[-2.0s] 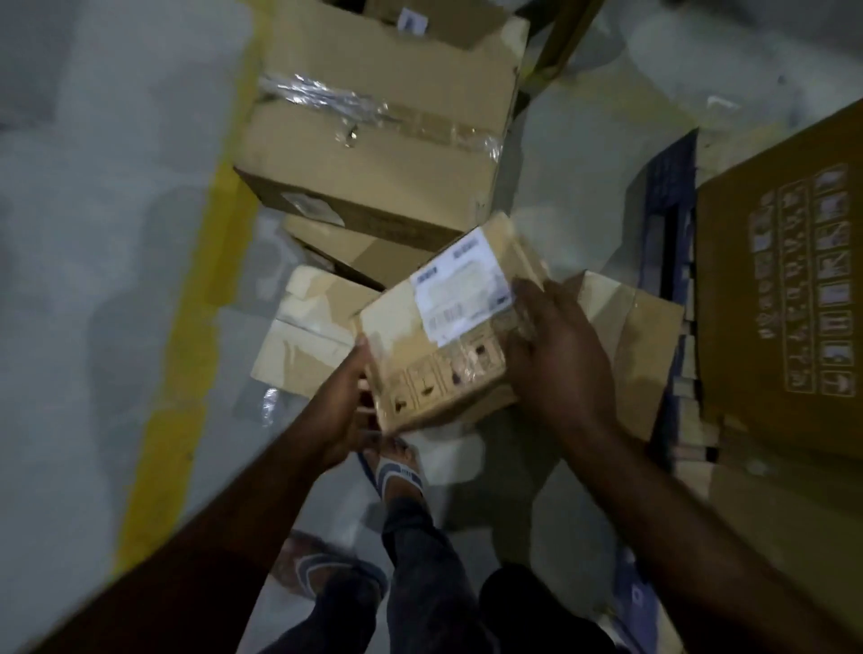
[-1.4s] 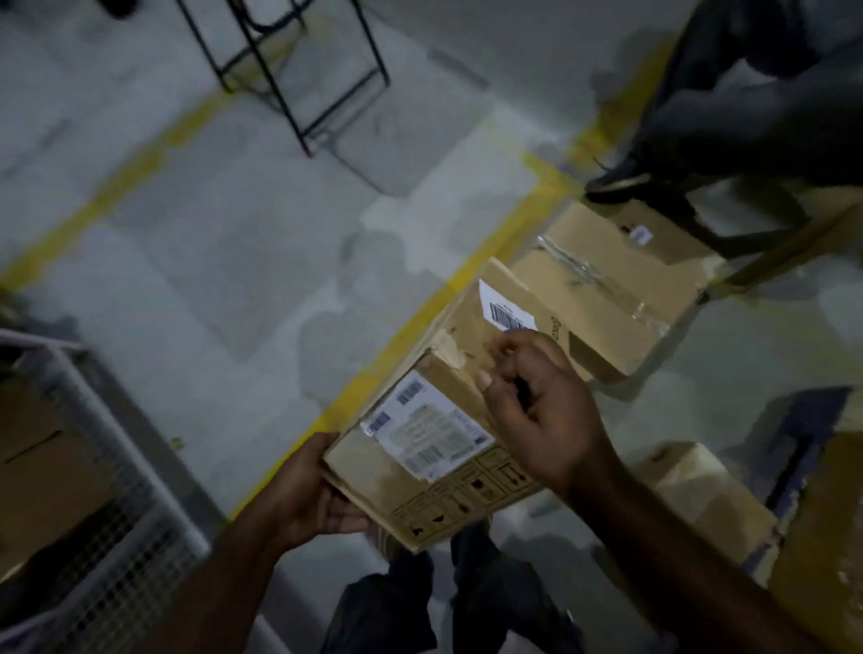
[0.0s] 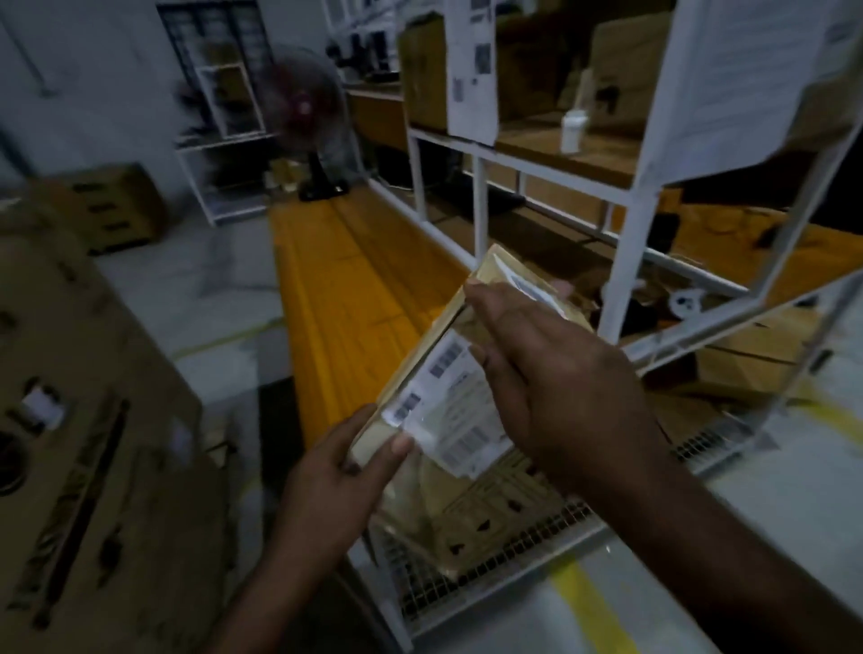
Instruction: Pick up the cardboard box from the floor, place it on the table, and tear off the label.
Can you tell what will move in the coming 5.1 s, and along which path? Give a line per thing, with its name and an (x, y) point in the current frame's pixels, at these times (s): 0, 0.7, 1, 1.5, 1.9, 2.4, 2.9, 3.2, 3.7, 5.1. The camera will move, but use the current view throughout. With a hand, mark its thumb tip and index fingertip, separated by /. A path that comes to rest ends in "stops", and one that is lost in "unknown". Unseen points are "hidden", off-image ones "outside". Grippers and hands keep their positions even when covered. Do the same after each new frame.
PICO cardboard box with shipping label: (472, 425) (449, 326) (428, 307) (441, 298) (454, 306) stops
white barcode label 50-9: (529, 287) (434, 250) (405, 242) (425, 247) (439, 270) (440, 269) (439, 271) (439, 268) (440, 266) (437, 262)
left hand: (405, 435)/(396, 404) (434, 351)/(425, 364) (376, 263)/(378, 269) (479, 259)/(460, 274) (412, 250)/(410, 245) (419, 243)/(415, 238) (416, 242)/(426, 248) (414, 242)/(426, 243) (429, 249)/(425, 237) (424, 258)/(424, 252)
right hand: (481, 342)/(475, 279) (440, 309)/(429, 293) (425, 271)/(432, 289) (455, 226)/(455, 231) (433, 243)/(430, 240) (434, 244)/(427, 236) (437, 243)/(425, 235) (437, 241)/(426, 242) (436, 240)/(434, 245) (440, 247)/(432, 243)

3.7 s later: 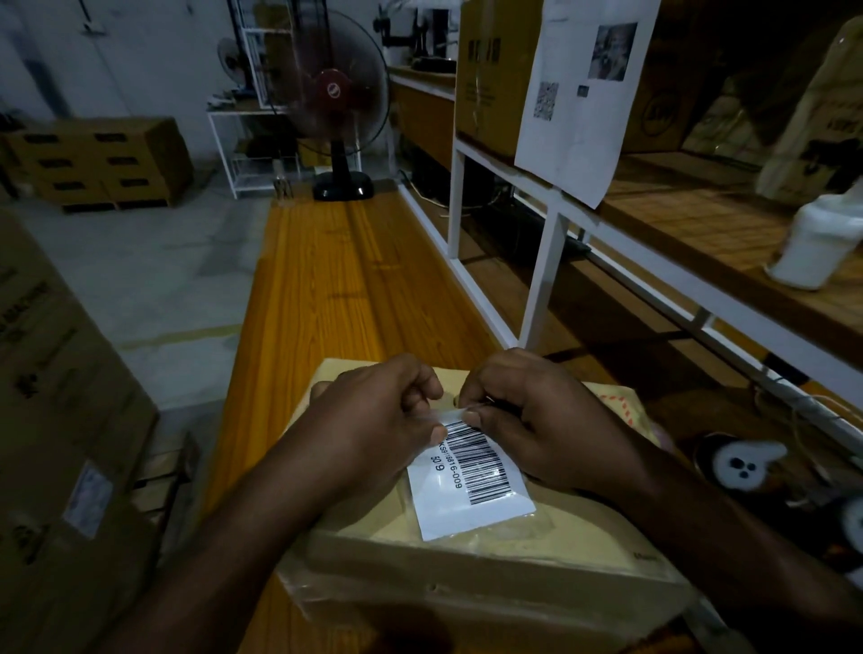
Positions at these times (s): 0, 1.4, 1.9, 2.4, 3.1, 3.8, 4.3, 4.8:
white barcode label 50-9: (465, 475) (460, 473) (460, 475) (448, 431) (359, 338) stops
left hand: (450, 428)/(446, 403) (435, 462)/(438, 437) (434, 477)/(415, 490) (423, 465)/(406, 485) (343, 356)/(339, 365) (346, 358)/(335, 362) (346, 360)/(334, 366) (346, 357)/(332, 355)
right hand: (467, 407)/(461, 413) (472, 445)/(458, 418) (482, 473)/(462, 443) (517, 463)/(495, 419) (365, 569)/(408, 436) (350, 496)/(399, 396) (343, 559)/(372, 463) (329, 530)/(385, 403)

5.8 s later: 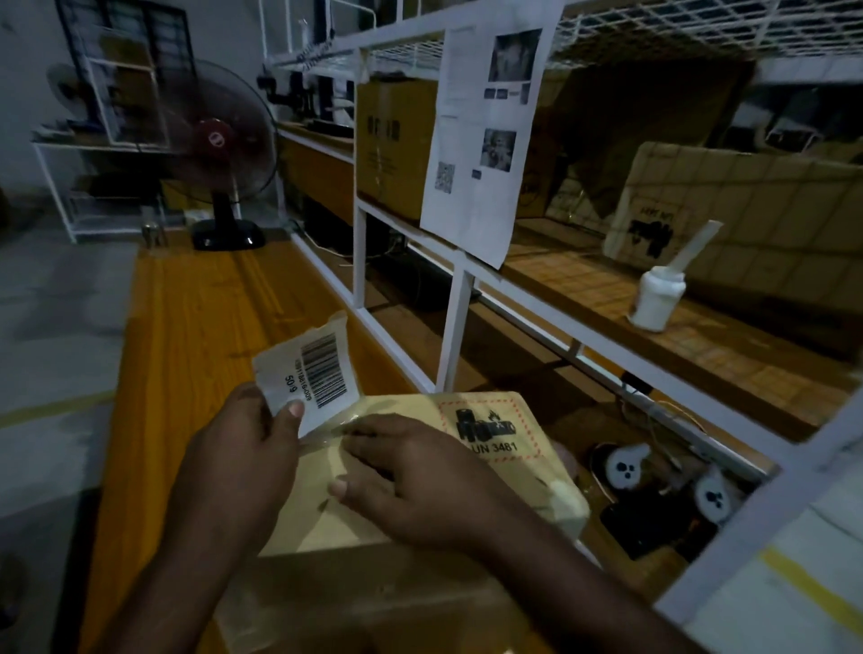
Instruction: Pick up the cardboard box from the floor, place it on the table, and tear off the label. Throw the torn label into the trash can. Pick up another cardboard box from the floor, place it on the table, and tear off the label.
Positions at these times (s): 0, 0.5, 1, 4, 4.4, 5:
PICO cardboard box with shipping label: (402, 526) (348, 428) (330, 372) hidden hidden hidden
white barcode label 50-9: (309, 373) (247, 317) (216, 341) hidden hidden hidden
left hand: (295, 392)/(289, 395) (243, 343)/(247, 355) (206, 371)/(209, 389) unknown
right hand: (330, 475)/(336, 427) (297, 371)/(326, 374) (256, 277)/(249, 313) unknown

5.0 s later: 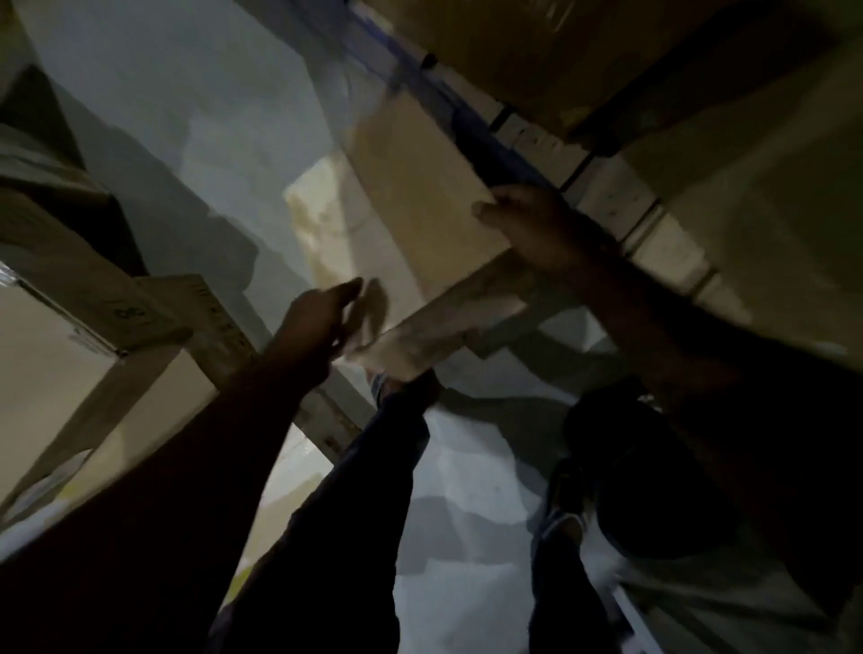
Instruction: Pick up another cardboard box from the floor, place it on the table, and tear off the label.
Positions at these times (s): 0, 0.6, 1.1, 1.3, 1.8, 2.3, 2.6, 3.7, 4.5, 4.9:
left hand: (365, 278)/(367, 294) outside unknown

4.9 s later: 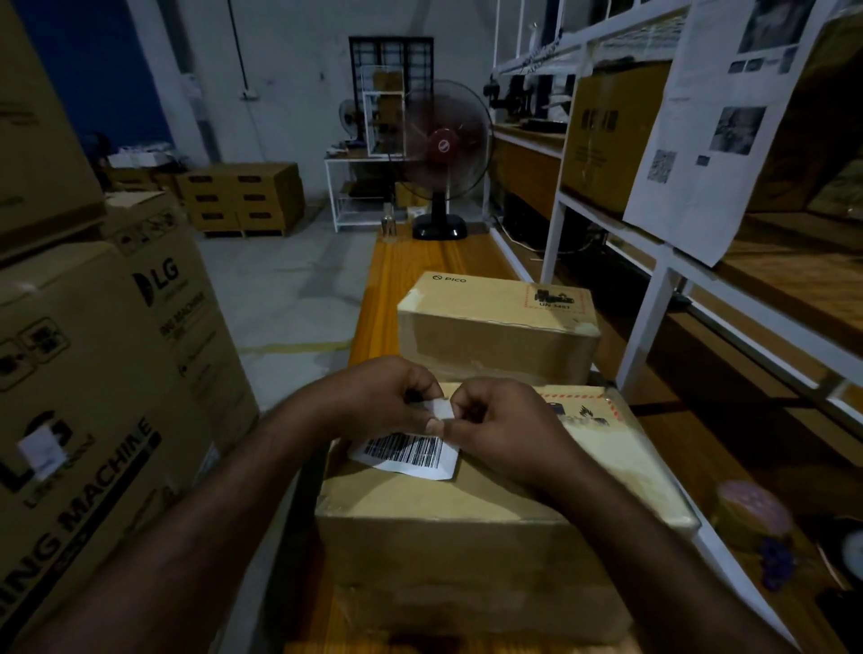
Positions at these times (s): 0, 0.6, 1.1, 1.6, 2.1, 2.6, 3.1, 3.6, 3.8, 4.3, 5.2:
white barcode label 50-19: (407, 442) (408, 437) (405, 439) (405, 435) (403, 429) (401, 421) (395, 418) (399, 417) (387, 414) (392, 414) (384, 343)
left hand: (443, 421)/(443, 417) (445, 433)/(445, 426) (430, 423)/(447, 405) (417, 421)/(441, 402) (411, 426)/(430, 414) (406, 422)/(427, 403) (394, 422)/(410, 402) (392, 423)/(407, 388) (377, 427)/(397, 400) (381, 426)/(391, 409) (355, 354)/(345, 337)
right hand: (431, 423)/(452, 427) (467, 392)/(465, 403) (459, 389)/(467, 412) (413, 422)/(440, 445) (417, 408)/(456, 402) (421, 418)/(436, 395) (414, 414)/(432, 384) (405, 401)/(414, 423) (395, 397)/(412, 412) (402, 399)/(410, 426) (407, 414)/(418, 411)

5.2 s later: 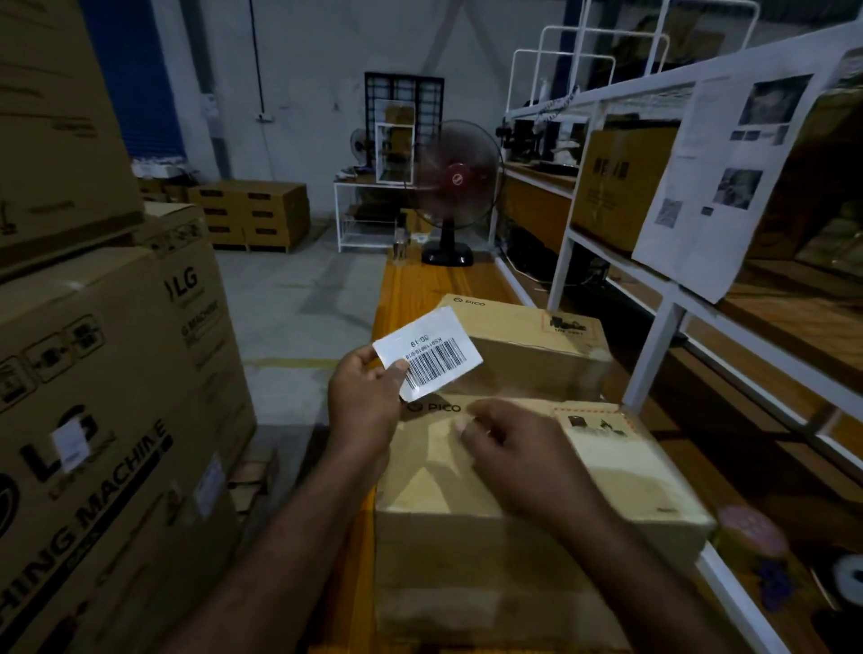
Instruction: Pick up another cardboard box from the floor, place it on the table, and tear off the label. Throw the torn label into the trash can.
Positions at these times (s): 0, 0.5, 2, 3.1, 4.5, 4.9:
PICO cardboard box with pale torn strip: (534, 519) (534, 519) (534, 519) (530, 502) (520, 389) (510, 397)
white barcode label 50-19: (427, 353) (432, 347) (454, 362) (452, 360) (445, 340) (312, 487)
left hand: (401, 362)/(393, 346) (405, 368)/(404, 351) (424, 375)/(427, 357) (423, 374)/(423, 359) (417, 351)/(421, 343) (279, 517)/(283, 502)
right hand: (456, 416)/(460, 415) (366, 519)/(408, 405) (399, 544)/(415, 466) (435, 477)/(459, 485) (485, 323)/(480, 321) (324, 467)/(317, 468)

